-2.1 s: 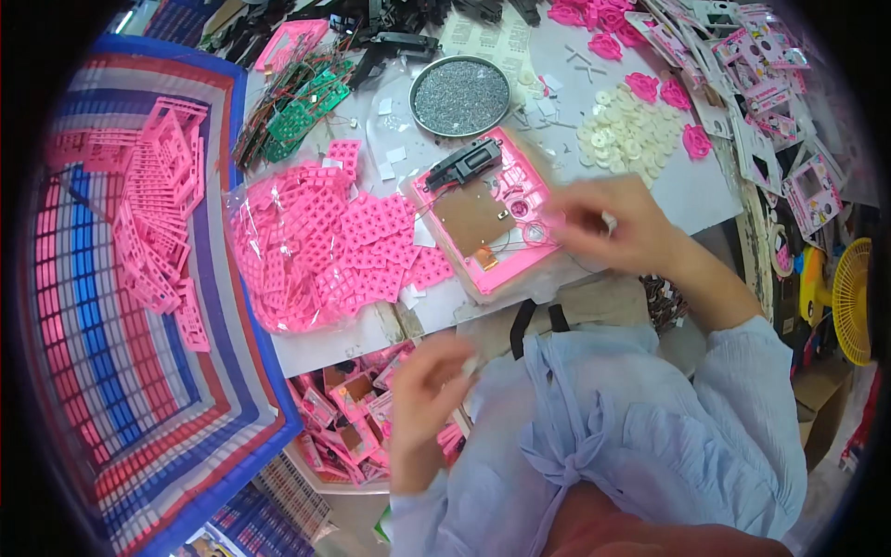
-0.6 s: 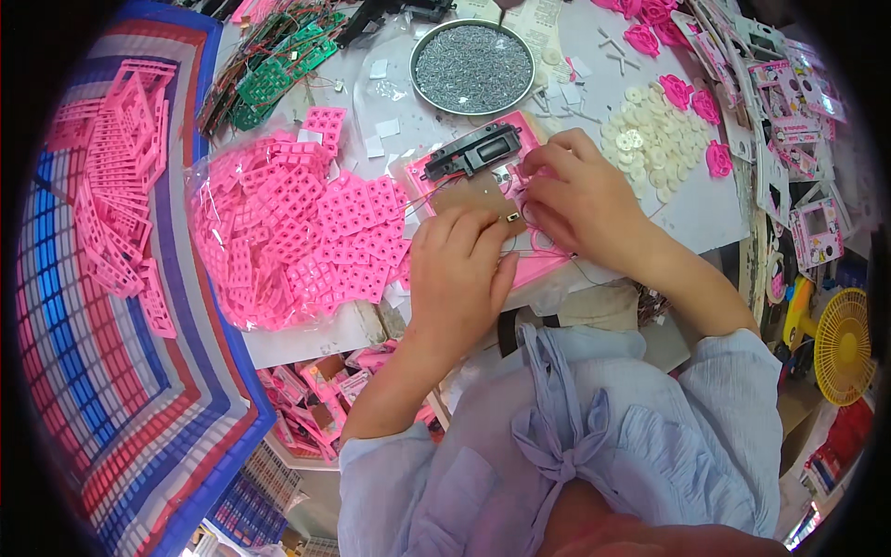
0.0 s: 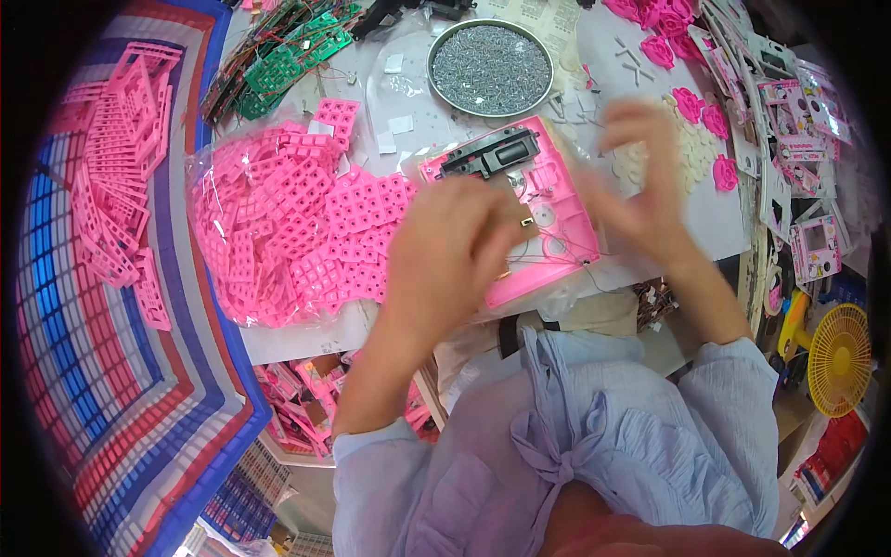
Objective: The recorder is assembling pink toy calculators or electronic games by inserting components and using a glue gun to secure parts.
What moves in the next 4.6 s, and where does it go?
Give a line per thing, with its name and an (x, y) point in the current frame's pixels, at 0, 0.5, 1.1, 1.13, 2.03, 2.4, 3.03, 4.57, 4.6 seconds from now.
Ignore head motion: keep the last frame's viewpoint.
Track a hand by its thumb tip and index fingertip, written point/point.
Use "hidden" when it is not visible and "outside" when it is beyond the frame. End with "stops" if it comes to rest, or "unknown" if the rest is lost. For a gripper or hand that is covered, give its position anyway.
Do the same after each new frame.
gray electric screwdriver: (612, 11) (674, 23) (728, 32) (740, 47) (734, 154) (695, 172) (768, 136) outside outside
left hand: (502, 223)/(494, 200) (463, 60)/(454, 56) (551, 136)/(524, 147) (557, 165)/(531, 170) (528, 249)/(510, 207) (547, 256)/(536, 217) (515, 245)/(515, 202) (453, 367)/(443, 351) (484, 353)/(479, 324)

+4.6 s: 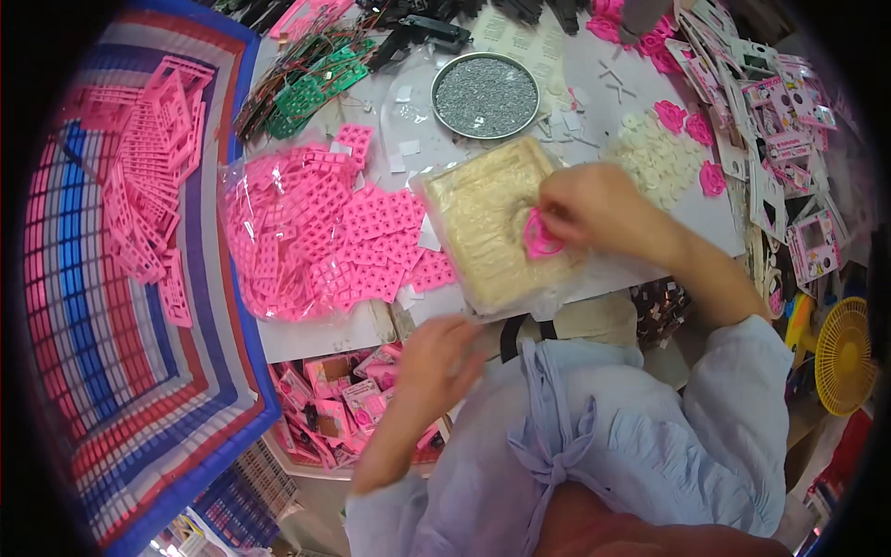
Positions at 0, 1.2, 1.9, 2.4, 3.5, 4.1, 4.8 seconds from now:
pink plastic panel with keypad openings: hidden (188, 288) (498, 191) (472, 203) (486, 200) (482, 217) (524, 216)
printed Hello Kitty face card: hidden hidden hidden (731, 91) (490, 226) (477, 237) (531, 233)
left hand: (482, 356)/(475, 326) (205, 328)/(202, 329) (473, 246)/(452, 205) (447, 241)/(407, 192) (454, 247)/(383, 207) (483, 259)/(402, 204) (517, 260)/(402, 208)
right hand: (550, 213)/(558, 207) (612, 193)/(603, 178) (580, 205)/(548, 186) (732, 95)/(741, 82) (526, 208)/(515, 151) (514, 254)/(504, 190) (587, 244)/(563, 179)

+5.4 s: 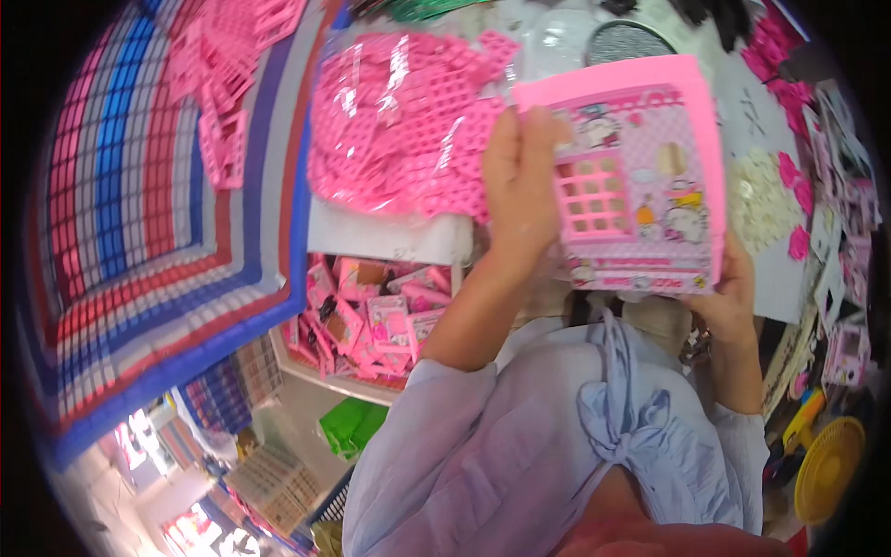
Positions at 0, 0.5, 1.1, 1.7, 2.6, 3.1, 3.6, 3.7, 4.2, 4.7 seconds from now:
pink plastic panel with keypad openings: (624, 174) (616, 173) (596, 178) (631, 161) (616, 193) (622, 185) stops
printed Hello Kitty face card: (626, 192) (618, 195) (589, 196) (628, 181) hidden hidden hidden hidden hidden hidden
small white plastic disc: hidden hidden hidden hidden hidden hidden hidden (729, 156) (661, 240) hidden
left hand: (537, 114)/(557, 123) (521, 112)/(542, 141) (495, 121)/(528, 110) (545, 171)/(568, 174) (560, 270)/(597, 239) (609, 267)/(633, 222) (634, 245)/(650, 211) (650, 231)/(654, 215) (654, 255)/(650, 247) (623, 247)/(626, 218)
right hand: (676, 296)/(683, 211) (680, 293)/(663, 223) (652, 291)/(653, 241) (662, 279)/(663, 219) (655, 202)/(644, 145) (686, 200)/(690, 157) (753, 151)/(749, 144) (730, 167)/(727, 158) (678, 247)/(683, 233) (656, 204)/(663, 191)

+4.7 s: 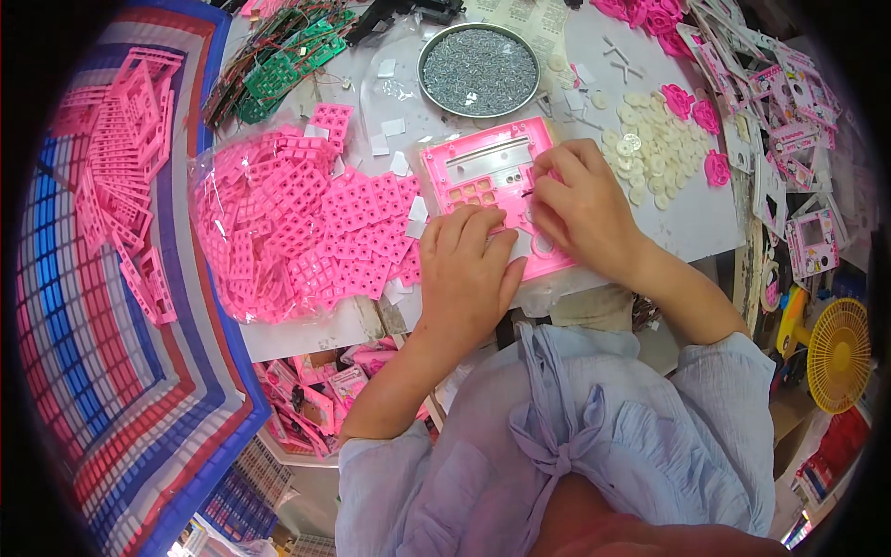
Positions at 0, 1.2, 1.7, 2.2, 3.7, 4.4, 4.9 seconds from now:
gray electric screwdriver: hidden (739, 64) (743, 172) (645, 196) hidden hidden hidden
pink button keypad: hidden hidden hidden hidden (484, 232) (478, 223) (478, 210)
left hand: (520, 263)/(511, 235) (545, 203)/(543, 199) (547, 230)/(536, 216) (533, 241)/(531, 227) (485, 226)/(464, 210) (463, 264)/(428, 228) (415, 255)/(400, 235)
right hand: (540, 206)/(542, 192) (669, 82)/(640, 40) (630, 216)/(626, 146) (529, 221)/(547, 198) (518, 230)/(515, 221) (503, 198)/(496, 175) (473, 199)/(461, 180)

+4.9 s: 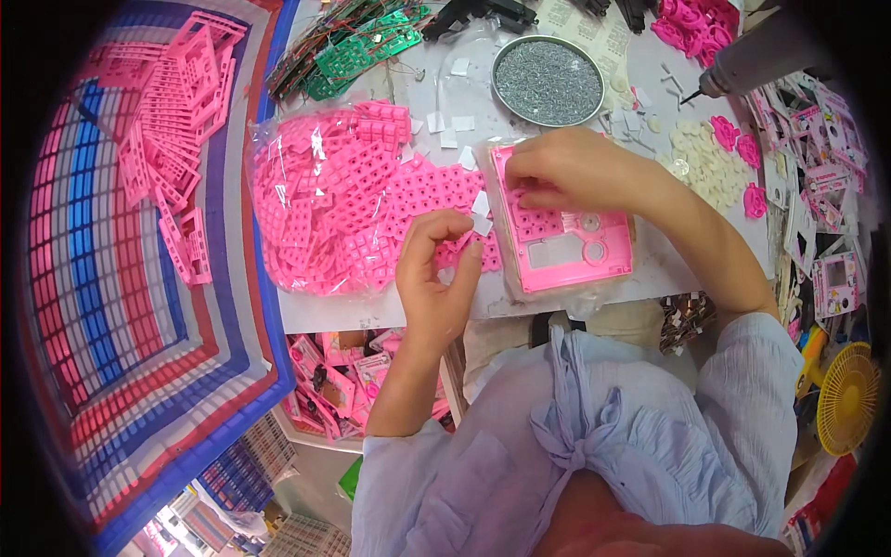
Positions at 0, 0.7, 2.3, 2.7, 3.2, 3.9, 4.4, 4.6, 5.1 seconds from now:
pink button keypad: (536, 213) hidden hidden hidden (554, 219) stops
brown and green circuit board with wires: hidden (341, 69) (600, 252) (643, 230) (619, 178) (515, 241) (535, 250) (561, 267) (518, 253)
left hand: (473, 247)/(464, 226) (336, 65)/(310, 78) (511, 221)/(472, 169) (508, 278)/(503, 253) (521, 280)/(522, 244) (455, 223)/(459, 187) (456, 234)/(442, 199) (456, 245)/(447, 196) (429, 233)/(428, 193)
right hand: (533, 202)/(524, 183) (548, 310)/(519, 226) (536, 174)/(516, 153) (584, 170)/(570, 151) (612, 143)/(600, 127) (605, 168)/(573, 155) (616, 162)/(601, 132) (572, 155)/(554, 154) (624, 208)/(584, 228)

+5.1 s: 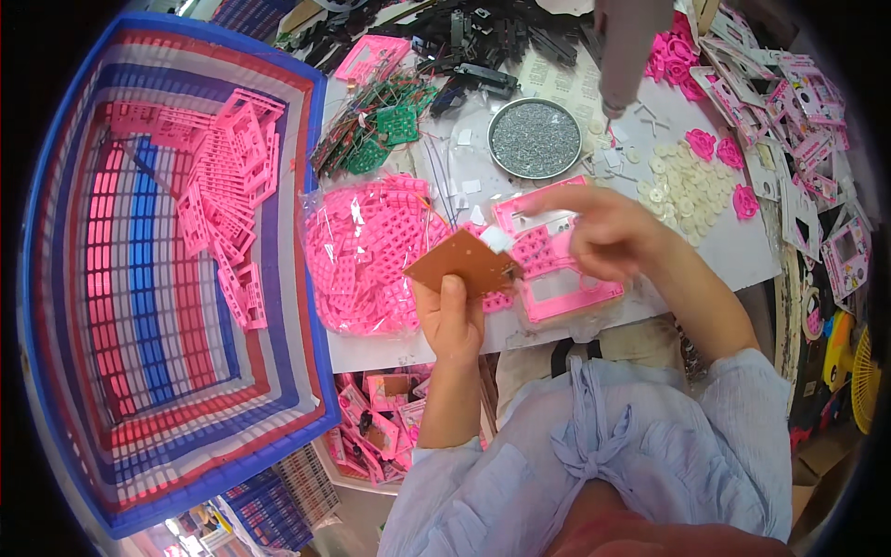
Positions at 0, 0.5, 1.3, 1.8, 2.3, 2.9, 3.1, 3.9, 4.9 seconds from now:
gray electric screwdriver: (626, 49) (626, 49) (626, 49) (626, 49) (626, 49) (626, 49) (626, 49) (659, 66) (711, 127)
brown and green circuit board with wires: (464, 266) (552, 338) (511, 248) (516, 249) (522, 244) (533, 248) stops
left hand: (440, 275)/(439, 246) (546, 352)/(554, 347) (551, 360)/(536, 310) (516, 296)/(504, 289) (545, 302)/(536, 271) (538, 226)/(532, 208) (536, 153)/(530, 145) (560, 217)/(554, 208) (515, 129)/(507, 127)
right hand: (579, 233)/(553, 255) (745, 292)/(741, 266) (548, 249)/(522, 229) (543, 242)/(524, 221) (539, 223)/(527, 193) (565, 290)/(548, 252) (559, 290)/(543, 255) (579, 136)/(561, 88) (611, 165)/(610, 134)

